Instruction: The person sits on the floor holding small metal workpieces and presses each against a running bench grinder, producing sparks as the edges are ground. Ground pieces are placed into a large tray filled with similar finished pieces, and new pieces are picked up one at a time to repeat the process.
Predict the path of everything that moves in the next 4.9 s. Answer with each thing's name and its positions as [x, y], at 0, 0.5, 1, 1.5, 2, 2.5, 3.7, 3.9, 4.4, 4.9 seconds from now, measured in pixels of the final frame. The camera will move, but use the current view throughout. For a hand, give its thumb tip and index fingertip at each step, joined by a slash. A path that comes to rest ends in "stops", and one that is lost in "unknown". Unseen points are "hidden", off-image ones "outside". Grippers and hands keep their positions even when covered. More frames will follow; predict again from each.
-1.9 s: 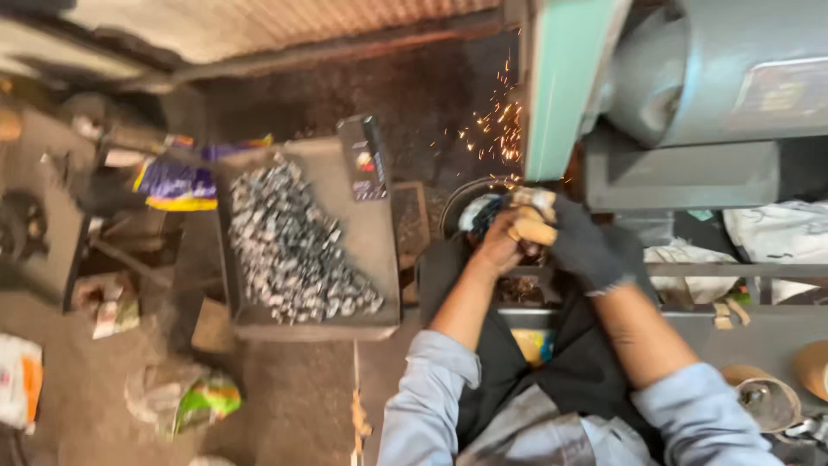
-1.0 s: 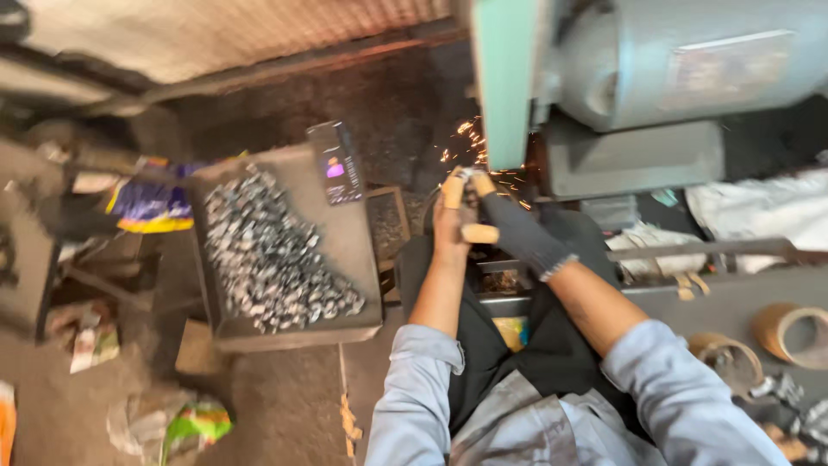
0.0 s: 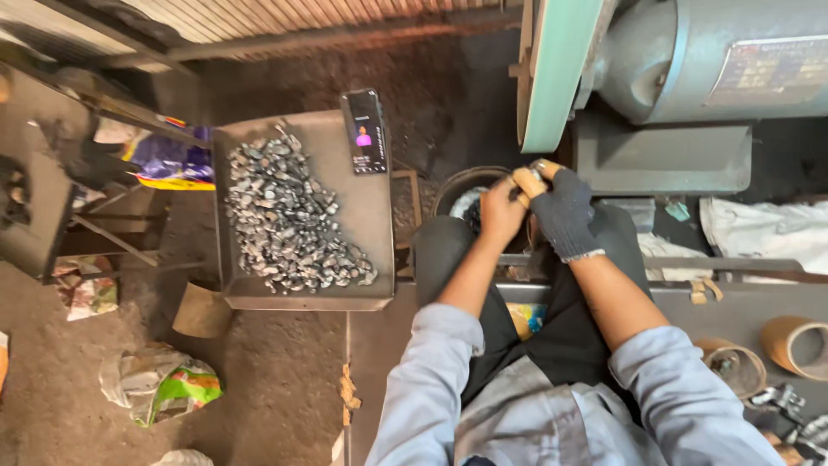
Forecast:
small metal workpiece: [537, 171] [515, 160] hidden hidden hidden hidden hidden hidden hidden hidden
small metal workpiece: hidden hidden hidden [505, 212] [535, 169] [533, 211] [546, 161] [534, 163] [536, 175] [519, 160]
left hand: [534, 186]/[525, 172] [508, 148]/[509, 141] [349, 193]/[339, 187] [500, 228]/[500, 216] [527, 172]/[536, 176] [531, 222]/[525, 220] [550, 189]/[547, 177] [548, 182]/[542, 192] [533, 195]/[539, 181] [509, 146]/[508, 138]
right hand: [524, 177]/[535, 170] [512, 174]/[504, 156] [482, 243]/[486, 211] [518, 214]/[506, 209] [520, 179]/[519, 175] [527, 224]/[533, 191] [547, 176]/[541, 176] [537, 170]/[534, 183] [542, 180]/[533, 175] [510, 181]/[499, 153]

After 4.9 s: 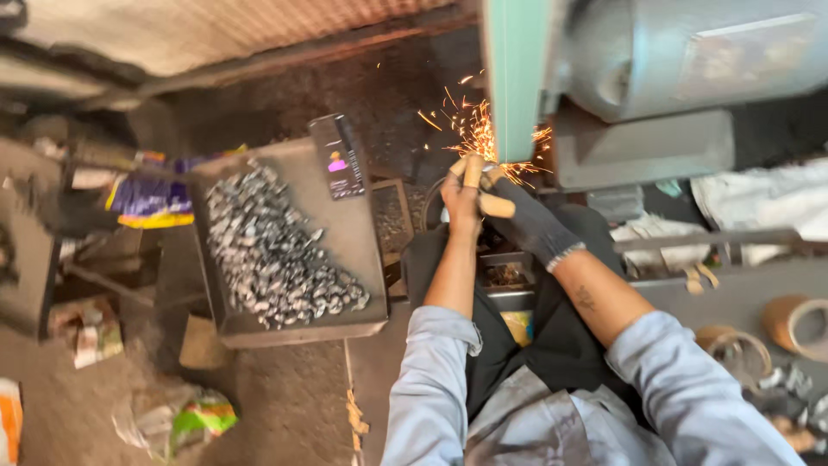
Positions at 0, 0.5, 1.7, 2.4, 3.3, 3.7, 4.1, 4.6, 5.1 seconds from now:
small metal workpiece: hidden hidden [520, 189] [492, 167] [506, 169] [521, 173] [497, 166] hidden hidden
left hand: [478, 153]/[478, 144] [324, 235]/[316, 221] [512, 199]/[520, 203] [482, 171]/[484, 159] [521, 188]/[521, 187] [514, 197]/[510, 182] [485, 161]/[484, 153] [354, 203]/[345, 202] [475, 220]/[476, 210]
right hand: [478, 195]/[465, 167] [463, 257]/[465, 224] [503, 214]/[494, 192] [497, 193]/[485, 182] [512, 174]/[511, 177] [515, 182]/[515, 177] [503, 181]/[491, 173] [482, 239]/[488, 205] [493, 206]/[483, 212]

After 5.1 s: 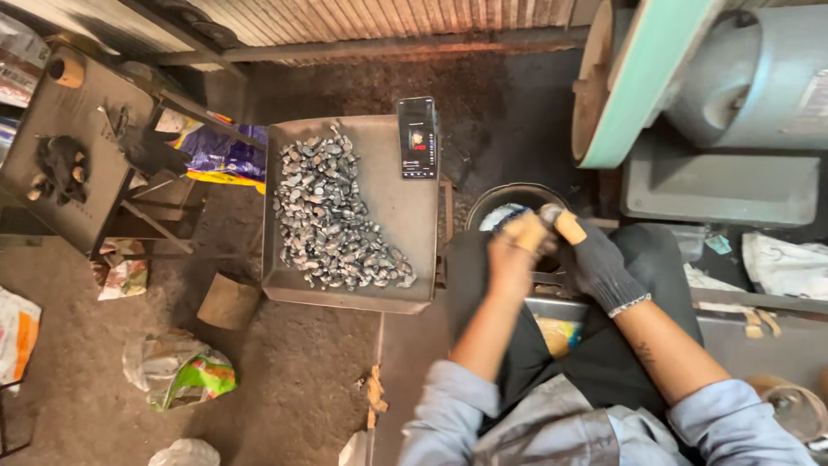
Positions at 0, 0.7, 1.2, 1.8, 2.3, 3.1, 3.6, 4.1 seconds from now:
small metal workpiece: [549, 214] [574, 188] [601, 209] [548, 177] [581, 183] [573, 192] [555, 190] hidden
left hand: [536, 227]/[537, 219] [562, 192]/[559, 198] [589, 230]/[580, 207] [536, 192]/[541, 183] [585, 206]/[582, 200] [564, 196]/[566, 187] [543, 180]/[527, 167] [672, 324]/[685, 343]
right hand: [557, 216]/[544, 221] [561, 188]/[562, 198] [587, 224]/[590, 216] [550, 217]/[543, 188] [584, 188]/[578, 192] [578, 199]/[565, 196] [566, 206]/[554, 196] [600, 308]/[608, 265]

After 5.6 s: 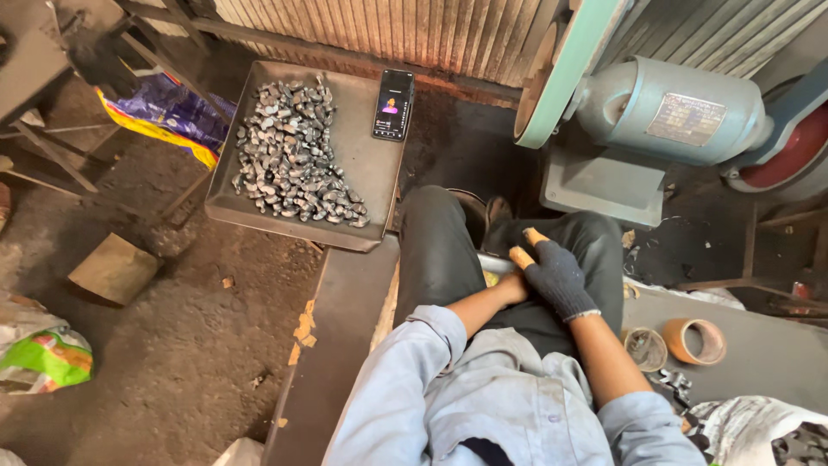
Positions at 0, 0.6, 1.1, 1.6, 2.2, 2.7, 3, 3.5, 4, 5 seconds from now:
small metal workpiece: hidden hidden hidden hidden hidden hidden hidden hidden [492, 226] [503, 179]
left hand: [557, 278]/[560, 268] [547, 260]/[544, 252] [422, 223]/[411, 224] [350, 196]/[351, 186] [354, 183]/[352, 176] [349, 178]/[347, 172] [349, 178]/[347, 175] [341, 177]/[341, 175] [492, 232]/[482, 219] [497, 191]/[498, 194]
right hand: [513, 249]/[528, 228] [597, 259]/[609, 248] [613, 263]/[625, 251] [620, 290]/[626, 277] [484, 242]/[480, 235] [484, 238]/[483, 228] [460, 243]/[462, 233] [454, 242]/[464, 233] [503, 218]/[492, 217] [500, 179]/[495, 173]

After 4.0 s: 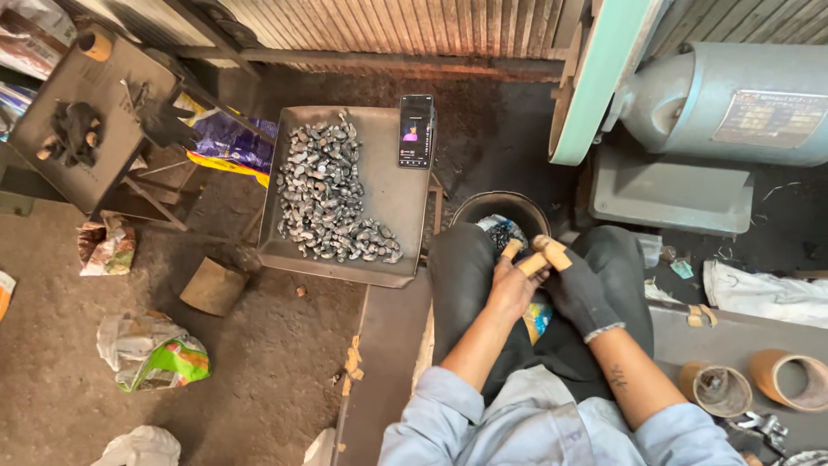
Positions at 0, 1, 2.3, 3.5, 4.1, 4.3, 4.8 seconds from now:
small metal workpiece: [534, 250] [544, 195] [560, 185] [525, 174] hidden hidden hidden
small metal workpiece: hidden hidden hidden hidden hidden [465, 201] [569, 214]
left hand: [534, 255]/[524, 240] [539, 206]/[541, 210] [562, 215]/[563, 212] [522, 180]/[511, 167] [390, 186]/[381, 168] [461, 206]/[447, 186] [562, 232]/[567, 243]
right hand: [544, 243]/[533, 240] [537, 202]/[532, 192] [561, 193]/[552, 197] [535, 191]/[517, 178] [500, 267]/[498, 253] [505, 238]/[496, 226] [564, 222]/[547, 212]

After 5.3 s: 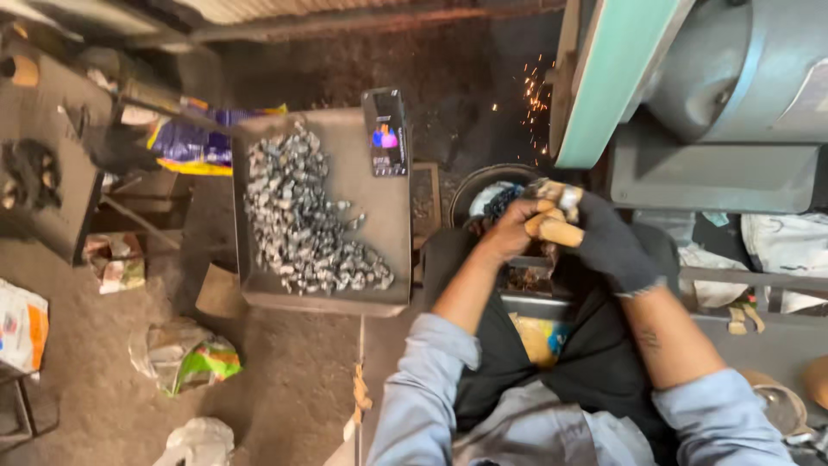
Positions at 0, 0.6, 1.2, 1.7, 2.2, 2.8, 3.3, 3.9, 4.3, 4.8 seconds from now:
small metal workpiece: [567, 198] [550, 175] [571, 190] [564, 179] [548, 161] hidden hidden hidden hidden hidden
small metal workpiece: hidden hidden hidden hidden hidden hidden [578, 264] [555, 210] [559, 224] [531, 193]
left hand: [555, 209]/[567, 210] [547, 184]/[555, 175] [578, 218]/[576, 204] [564, 200]/[559, 185] [541, 153]/[535, 140] [368, 217]/[368, 204] [579, 266]/[591, 271] [547, 215]/[551, 222] [565, 235]/[557, 206] [529, 214]/[527, 195]
right hand: [548, 223]/[542, 196] [539, 209]/[538, 187] [570, 203]/[561, 203] [554, 185]/[559, 180] [548, 184]/[534, 168] [500, 263]/[505, 233] [584, 245]/[552, 248] [539, 233]/[539, 207] [569, 209]/[556, 210] [533, 220]/[530, 191]

